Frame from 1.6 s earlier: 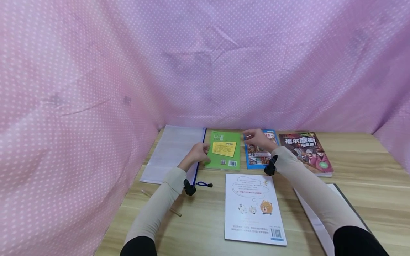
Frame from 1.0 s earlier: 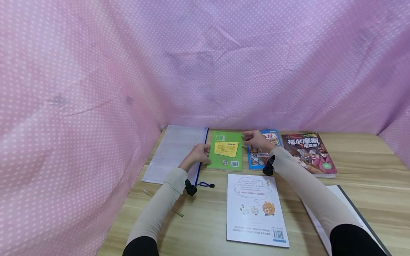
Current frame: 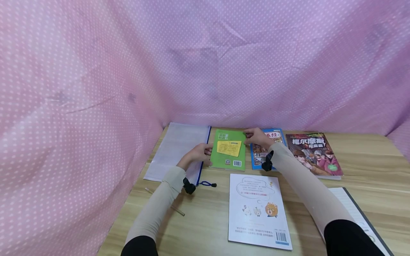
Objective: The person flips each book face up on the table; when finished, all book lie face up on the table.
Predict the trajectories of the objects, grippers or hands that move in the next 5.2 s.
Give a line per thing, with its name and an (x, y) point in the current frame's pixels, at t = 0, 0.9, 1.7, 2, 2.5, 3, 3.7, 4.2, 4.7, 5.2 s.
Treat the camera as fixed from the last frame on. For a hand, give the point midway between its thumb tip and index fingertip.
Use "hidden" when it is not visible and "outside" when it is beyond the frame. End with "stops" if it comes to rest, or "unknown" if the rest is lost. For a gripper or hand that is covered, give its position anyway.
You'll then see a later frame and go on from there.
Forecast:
left hand: (212, 158) (212, 159) (212, 159) (212, 160) (210, 161) (213, 162) (217, 162) (219, 163) (222, 164) (223, 167)
right hand: (243, 137) (243, 138) (243, 137) (243, 136) (245, 133) (246, 130) (247, 129) (246, 126) (244, 123) (242, 121)

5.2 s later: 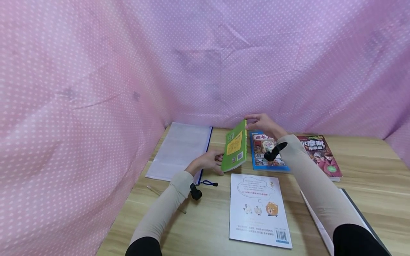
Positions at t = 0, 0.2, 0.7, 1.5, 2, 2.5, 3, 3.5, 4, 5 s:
small green book: (234, 146) (234, 146) (234, 145) (233, 145) (232, 145) (231, 144) (229, 144) (229, 144) (228, 144) (224, 143)
left hand: (225, 166) (225, 166) (227, 165) (229, 162) (230, 150) (230, 144) (226, 143) (225, 143) (224, 142) (216, 141)
right hand: (244, 122) (243, 121) (241, 120) (239, 120) (237, 119) (236, 119) (233, 121) (233, 128) (233, 130) (231, 134)

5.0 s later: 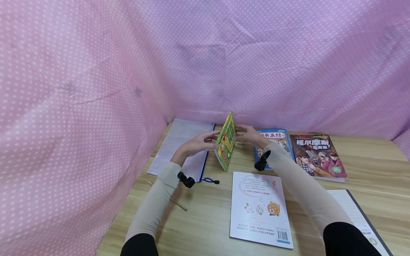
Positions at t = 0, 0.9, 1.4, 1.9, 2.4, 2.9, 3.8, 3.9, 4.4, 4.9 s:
left hand: (218, 139) (211, 141) (210, 145) (211, 150) (213, 153) stops
right hand: (233, 132) (231, 135) (235, 137) (238, 138) (242, 138) (242, 137) (243, 135) stops

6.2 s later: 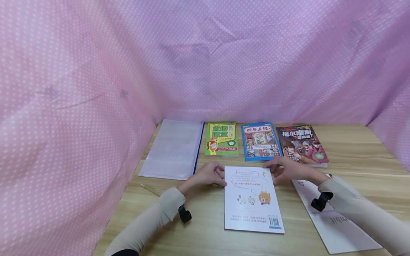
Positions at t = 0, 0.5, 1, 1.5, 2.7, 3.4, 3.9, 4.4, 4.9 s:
white book with cartoon cat cover: (252, 198) (252, 198) (252, 198) (252, 198) (251, 191) (255, 186) (258, 183) (255, 182) (252, 181)
left hand: (225, 179) (225, 178) (225, 176) (226, 177) (226, 177) (232, 175) (235, 173) stops
right hand: (267, 176) (267, 175) (268, 173) (268, 173) (269, 164) (268, 154) (266, 150) (260, 146) (254, 145)

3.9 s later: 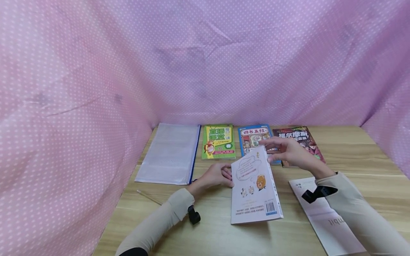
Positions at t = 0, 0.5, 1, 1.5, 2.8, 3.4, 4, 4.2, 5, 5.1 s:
white book with cartoon cat cover: (255, 186) (253, 185) (250, 184) (245, 184) (228, 183) (226, 184) (224, 185) (222, 185) (217, 187) (217, 187)
left hand: (233, 176) (234, 177) (235, 178) (235, 177) (224, 156) (220, 155) (216, 157) (213, 157) (202, 162) (202, 163)
right hand: (263, 152) (257, 149) (251, 148) (245, 147) (229, 153) (228, 161) (228, 167) stops

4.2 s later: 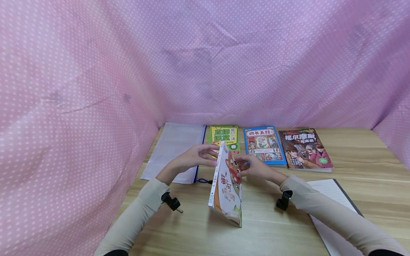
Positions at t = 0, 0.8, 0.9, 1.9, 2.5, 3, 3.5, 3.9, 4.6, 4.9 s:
white book with cartoon cat cover: (226, 185) (221, 187) (221, 187) (231, 191) (237, 193) (241, 195) (243, 196) (246, 197) (248, 197) (250, 196)
left hand: (218, 157) (207, 162) (207, 163) (212, 168) (218, 170) (222, 175) (224, 175) (225, 178) stops
right hand: (233, 168) (233, 170) (233, 170) (243, 171) (250, 173) (254, 174) (259, 175) (262, 175) stops

